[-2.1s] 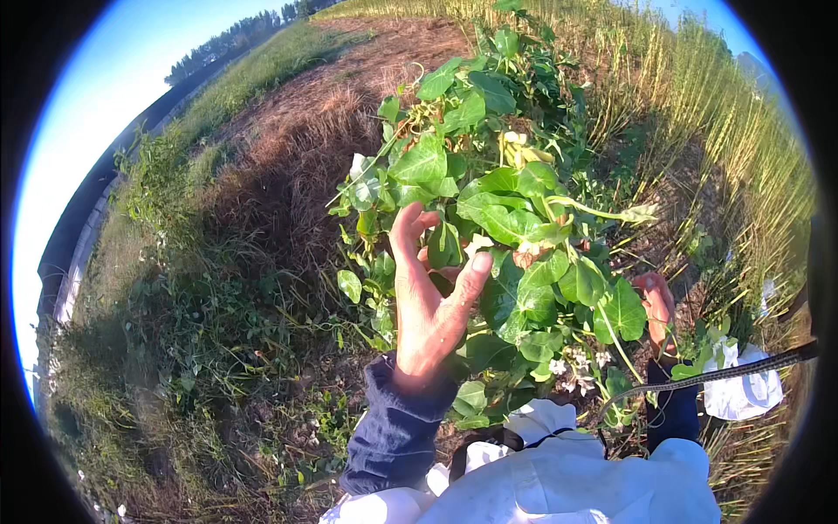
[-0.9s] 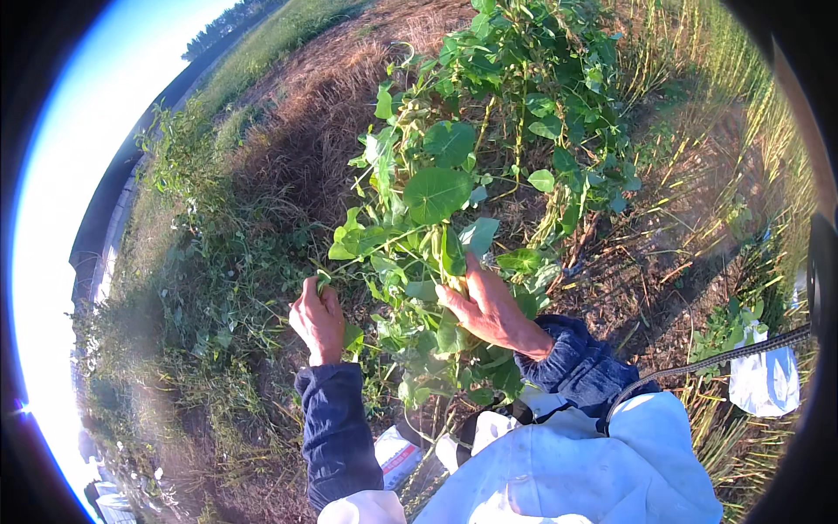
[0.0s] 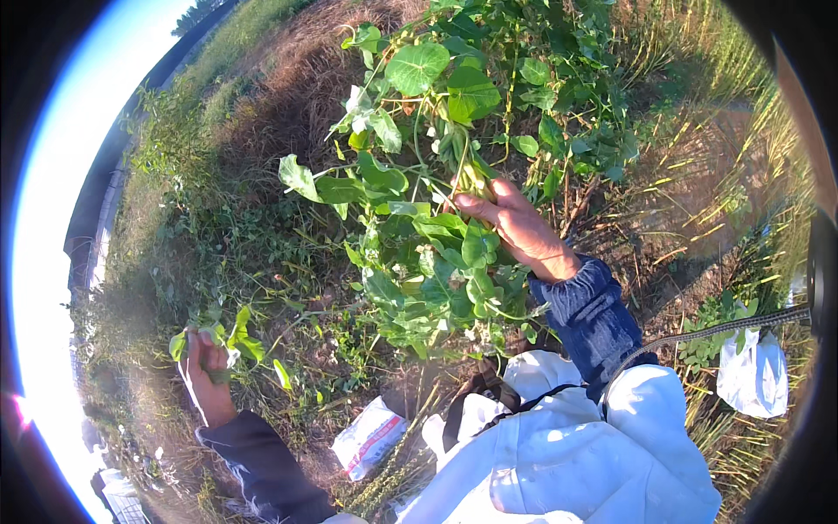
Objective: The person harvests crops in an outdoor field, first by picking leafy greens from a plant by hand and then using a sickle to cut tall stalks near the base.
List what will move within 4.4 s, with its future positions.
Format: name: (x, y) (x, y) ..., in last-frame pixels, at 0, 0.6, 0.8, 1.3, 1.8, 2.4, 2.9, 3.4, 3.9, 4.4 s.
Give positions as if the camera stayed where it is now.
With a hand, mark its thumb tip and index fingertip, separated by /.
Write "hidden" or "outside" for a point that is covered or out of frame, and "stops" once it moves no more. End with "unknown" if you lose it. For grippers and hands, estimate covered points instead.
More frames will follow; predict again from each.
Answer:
sesame stalk with green pods: (469, 177) (438, 222) (439, 216) (425, 242) (420, 229) (463, 193) (409, 239) (390, 293) (462, 250) (480, 232)
tall sesame stalk with yellow-tipped pods: (458, 147) (428, 189) (433, 181) (409, 177) (397, 176) (459, 144) (400, 186) (380, 240) (448, 188) (454, 162)
tangled leafy vine with white flowers: (432, 275) (446, 297) (444, 293) (438, 292) (446, 281) (459, 280) (460, 312) (429, 350) (462, 310) (485, 313)
left hand: (190, 335)/(194, 329) (405, 205)/(405, 189) (394, 200)/(400, 190) (352, 199)/(355, 194) (315, 143)/(318, 143) (442, 208)/(433, 199) (396, 283)/(399, 282) (328, 277)/(338, 287) (207, 334)/(214, 334) (481, 268)/(473, 239)
right hand: (458, 197)/(449, 175) (439, 249)/(430, 196) (438, 256)/(434, 200) (429, 285)/(433, 243) (454, 290)/(459, 260) (478, 261)/(487, 215) (429, 165)/(405, 173) (366, 248)/(360, 250) (434, 197)/(428, 206) (472, 174)/(456, 189)

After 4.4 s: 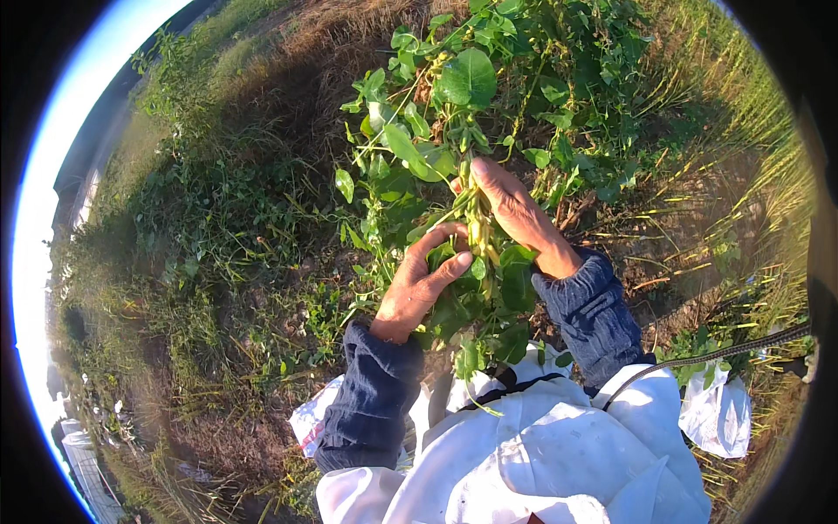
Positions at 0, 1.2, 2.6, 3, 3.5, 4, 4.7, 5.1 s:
sesame stalk with green pods: (477, 223) (436, 214) (451, 155) (427, 182) (435, 198) (430, 215) (424, 209) (396, 212)
tall sesame stalk with yellow-tipped pods: (465, 151) (425, 135) (408, 88) (398, 116) (409, 122) (417, 143) (408, 115) (356, 108)
tangled leafy vine with white flowers: (471, 301) (471, 263) (505, 242) (477, 251) (448, 259) (430, 274) (424, 293) (428, 297)
left hand: (473, 257)/(469, 228) (405, 167)/(420, 149) (471, 173)/(460, 162) (462, 215)/(444, 197) (454, 278)/(440, 284) (419, 291)/(419, 279) (392, 270)/(383, 244) (397, 261)/(397, 244)
right hand: (479, 165)/(460, 177) (507, 305)/(512, 284) (491, 315)/(470, 306) (504, 262)/(511, 240) (458, 253)/(466, 248) (446, 260)/(449, 247) (428, 244)/(429, 252) (450, 263)/(469, 241)

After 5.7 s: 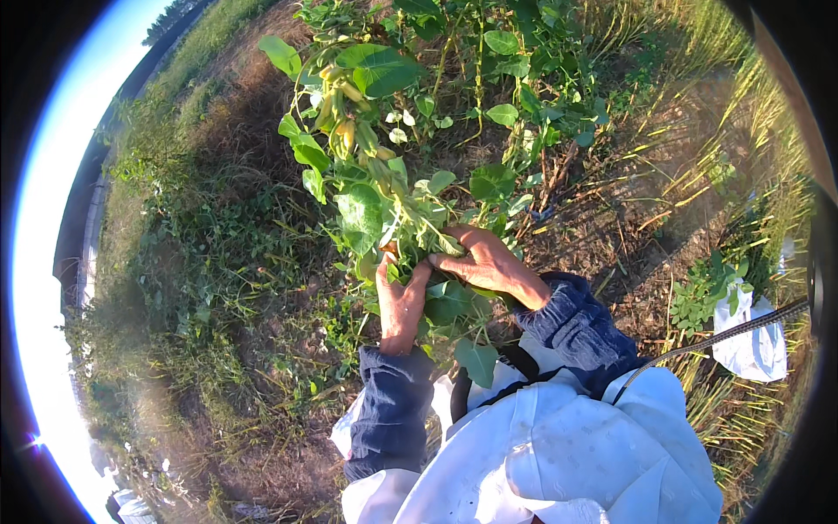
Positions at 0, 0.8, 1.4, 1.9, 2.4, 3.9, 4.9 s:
sesame stalk with green pods: (399, 196) (405, 191) (360, 234) (429, 173) (459, 135) (483, 131) (463, 99)
tall sesame stalk with yellow-tipped pods: (340, 111) (345, 108) (299, 171) (367, 80) (403, 37) (453, 45) (501, 16)
tangled leafy vine with white flowers: (432, 269) (429, 258) (418, 270) (454, 247) (450, 225) (560, 223) (550, 217)
left hand: (427, 260)/(413, 242) (428, 264)/(422, 246) (357, 245)/(342, 224) (400, 232)/(394, 204) (455, 222)/(445, 210) (535, 152)/(527, 144) (474, 111)/(479, 119)
right hand: (436, 258)/(436, 243) (434, 241)/(430, 231) (471, 255)/(457, 246) (508, 229)/(498, 222) (488, 182)/(496, 166) (553, 212)/(550, 168) (591, 156)/(577, 144)

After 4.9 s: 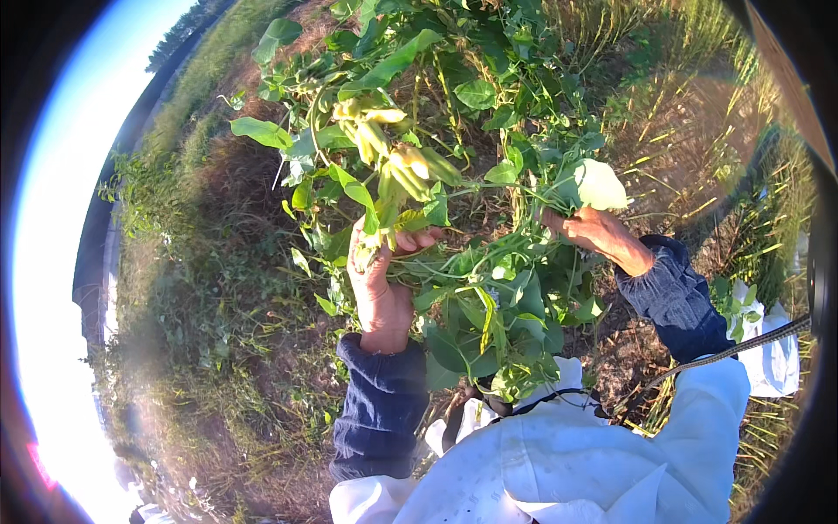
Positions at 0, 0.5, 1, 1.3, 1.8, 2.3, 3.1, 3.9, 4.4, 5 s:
sesame stalk with green pods: (380, 223) (350, 259) (303, 246) (372, 243) (392, 465) hidden hidden hidden hidden hidden
tall sesame stalk with yellow-tipped pods: (380, 144) (394, 193) (439, 163) stops
tangled leafy vine with white flowers: (511, 295) (501, 291) (592, 271) (539, 288) (533, 303) (484, 305) (392, 313) (358, 362) (365, 404) (370, 442)
left hand: (388, 241)/(402, 237) (360, 264)/(356, 266) (310, 299)/(314, 306) (364, 312)/(375, 304) (348, 460)/(338, 468) (436, 295)/(439, 254) (326, 279)/(338, 281) (379, 397)/(387, 382) (346, 420)/(353, 397) (379, 459)/(393, 457)
right hand: (556, 224)/(544, 206) (592, 229)/(590, 221) (613, 234)/(626, 200) (568, 269)/(587, 258) (531, 304)/(534, 299) (481, 325)/(481, 290) (434, 247)/(402, 218) (355, 410)/(349, 392) (443, 279)/(447, 282) (427, 278)/(428, 269)

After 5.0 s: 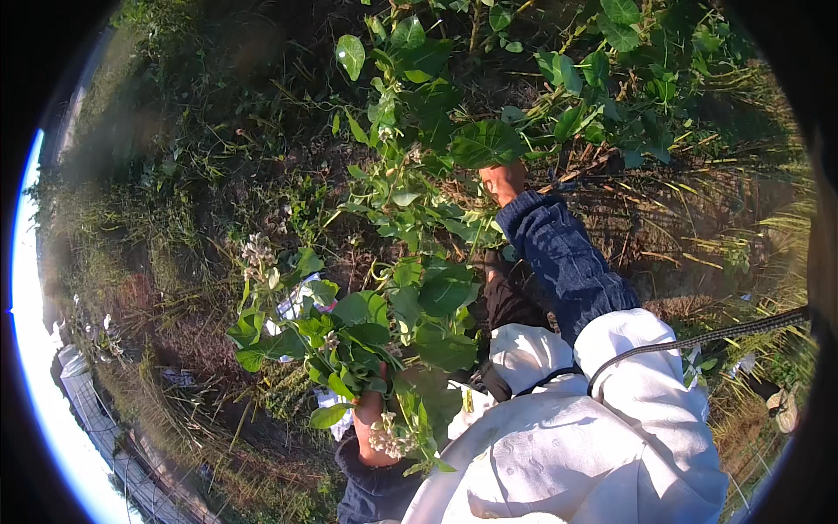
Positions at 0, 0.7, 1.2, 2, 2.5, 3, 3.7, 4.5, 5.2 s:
tangled leafy vine with white flowers: (360, 341) (256, 478) (271, 292) outside outside outside outside outside hidden
left hand: (369, 370)/(387, 371) (277, 490)/(283, 478) (250, 272)/(251, 268) (436, 125)/(429, 110) (545, 113)/(540, 106) (424, 68)/(433, 71) (464, 4)/(468, 8) unknown
right hand: (482, 156)/(487, 147) (584, 152)/(593, 142) (589, 186)/(601, 179) (585, 189)/(606, 166) (557, 147)/(557, 144) (617, 194)/(622, 184) (514, 9)/(520, 9) unknown

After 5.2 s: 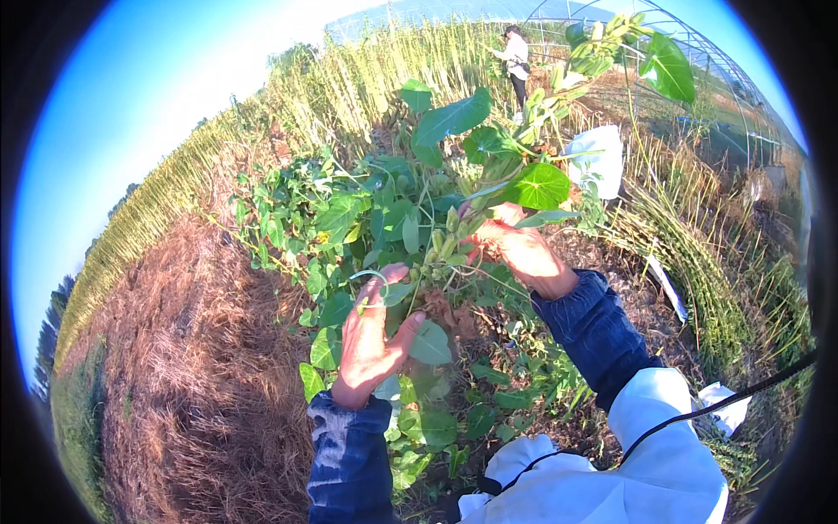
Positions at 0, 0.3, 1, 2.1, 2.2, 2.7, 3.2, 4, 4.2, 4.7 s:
tall sesame stalk with yellow-tipped pods: (504, 170) (528, 133) (605, 185) (644, 254) (642, 253) (665, 390) (633, 266) (659, 325) (655, 297) (632, 260)
vine tip with heart-shaped leaves: (642, 52) (642, 52) (723, 138) (765, 261) (766, 260) (771, 405) (790, 261) hidden (796, 331) hidden
left hand: (410, 313)/(402, 271) (490, 232)/(478, 195) (542, 273)/(533, 245) (559, 312)/(557, 291) (571, 304)/(571, 285) (562, 405)/(573, 379) (561, 316)/(558, 295) (589, 348)/(594, 329) (583, 334)/(584, 312) (563, 312)/(557, 291)
right hand: (480, 222)/(467, 217) (491, 223)/(475, 222) (744, 175)/(726, 142) (691, 340)/(684, 353) (687, 367)/(676, 373) (739, 277)/(740, 292) (659, 467)/(655, 450) unknown

